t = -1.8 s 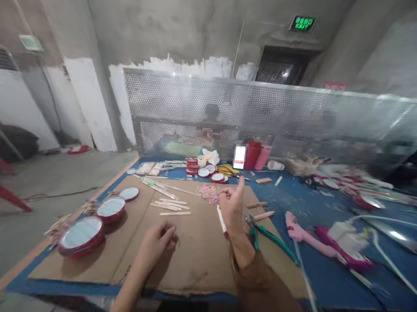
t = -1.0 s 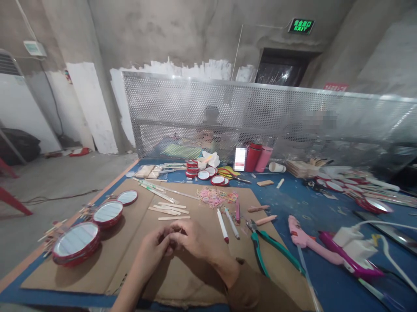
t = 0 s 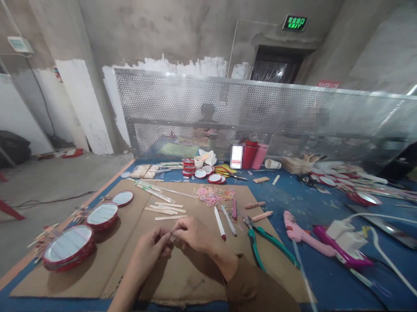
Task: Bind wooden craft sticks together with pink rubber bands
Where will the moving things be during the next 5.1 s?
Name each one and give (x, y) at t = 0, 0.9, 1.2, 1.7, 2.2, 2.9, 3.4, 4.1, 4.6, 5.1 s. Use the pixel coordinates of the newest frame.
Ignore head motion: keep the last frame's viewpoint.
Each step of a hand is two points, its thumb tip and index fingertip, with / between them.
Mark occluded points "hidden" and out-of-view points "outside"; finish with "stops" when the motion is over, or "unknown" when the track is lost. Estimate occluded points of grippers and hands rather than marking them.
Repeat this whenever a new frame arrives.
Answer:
wooden craft stick: (170, 218) (170, 218) (170, 218) (170, 218) (170, 218) (170, 218) (174, 220) (188, 215) stops
pink rubber band: (172, 235) (174, 231) (172, 236) (185, 233) (175, 235) (174, 236) (174, 237) (174, 237) (174, 238) (175, 235)
right hand: (176, 234)/(174, 240) (175, 229)/(175, 234) (174, 234)/(173, 239) (199, 209)/(195, 213) (179, 230)/(179, 233) (185, 217)/(182, 219) (189, 222)/(187, 224) (199, 211)/(195, 212) (200, 214)/(196, 217) (199, 214)/(196, 217)

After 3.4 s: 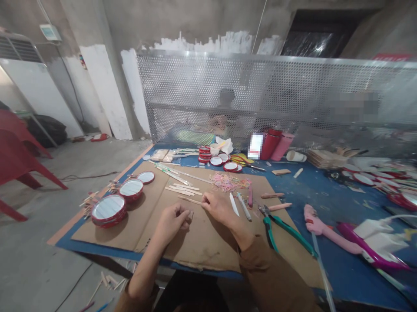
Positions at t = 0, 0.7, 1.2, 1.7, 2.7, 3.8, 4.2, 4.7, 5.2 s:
round red-rimmed white disc: (216, 161) (216, 161) (216, 161) (216, 161) (215, 161) (230, 164) (191, 211) (193, 223) (194, 225)
wooden craft stick: (191, 200) (204, 198) (203, 198) (204, 198) (203, 198) (203, 198) hidden hidden hidden
right hand: (205, 204)/(202, 205) (215, 195)/(210, 196) (215, 197)/(211, 200) (215, 198)/(211, 200) (214, 161)/(218, 159) (236, 164)/(235, 163) (190, 198)/(191, 200) (186, 210)/(185, 211) (186, 213)/(185, 213)

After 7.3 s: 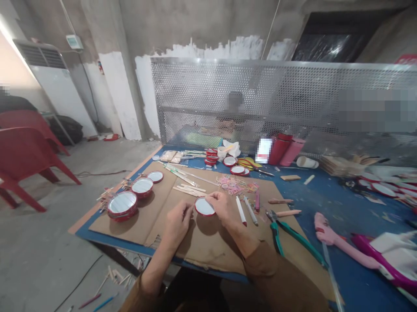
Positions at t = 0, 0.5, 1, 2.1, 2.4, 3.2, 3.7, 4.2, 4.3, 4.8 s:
round red-rimmed white disc: (205, 206) (204, 202) (203, 202) (198, 212) (200, 212) (196, 212) (196, 215) (199, 209) stops
left hand: (192, 207)/(193, 213) (192, 210)/(192, 215) (193, 211)/(190, 212) (197, 209)/(198, 206) (197, 217)/(200, 205) (191, 214)/(195, 203) (191, 215)/(194, 205) (191, 221)/(192, 201) (190, 219)/(193, 203) (190, 223)/(194, 206)
right hand: (206, 196)/(204, 200) (209, 193)/(206, 196) (207, 191)/(205, 193) (200, 199)/(201, 201) (198, 200)/(200, 202) (195, 201)/(195, 200) (194, 203)/(196, 204) (198, 197)/(199, 199) stops

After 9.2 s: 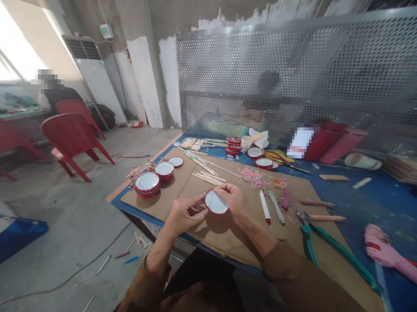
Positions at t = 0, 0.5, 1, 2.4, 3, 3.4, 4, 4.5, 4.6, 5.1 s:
round red-rimmed white disc: (216, 202) (213, 200) (213, 203) (211, 201) (210, 212) (206, 202) (208, 204) (207, 213) stops
pink rubber band: hidden hidden hidden hidden hidden hidden (246, 177) (208, 195) stops
left hand: (205, 211)/(210, 194) (205, 210)/(209, 190) (203, 212)/(209, 195) (207, 203)/(203, 186) (212, 199)/(207, 202) (203, 193)/(202, 192) (203, 194)/(206, 196) (205, 199)/(211, 194) (205, 198)/(211, 198) (202, 197)/(206, 200)
right hand: (213, 188)/(215, 191) (210, 188)/(213, 192) (207, 191)/(210, 193) (210, 188)/(212, 187) (210, 195)/(207, 197) (255, 183)/(254, 184) (246, 178)/(243, 181) (209, 195)/(207, 200) (208, 196)/(206, 201) (210, 192)/(210, 195)

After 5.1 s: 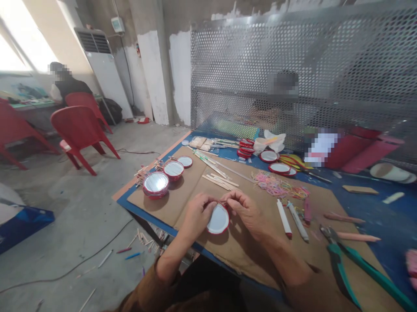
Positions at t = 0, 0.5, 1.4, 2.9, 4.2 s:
round red-rimmed white disc: (218, 219) (221, 224) (224, 226) (233, 229) (228, 244)
pink rubber band: (222, 201) (227, 212) hidden hidden hidden
left hand: (214, 203)/(218, 206) (214, 205)/(217, 209) (215, 209)/(218, 212) (222, 214)/(223, 207) (224, 224)/(230, 228)
right hand: (225, 199)/(223, 201) (229, 207)/(230, 216) (241, 239)/(244, 246) (235, 220)/(233, 224) (225, 243)/(238, 234)

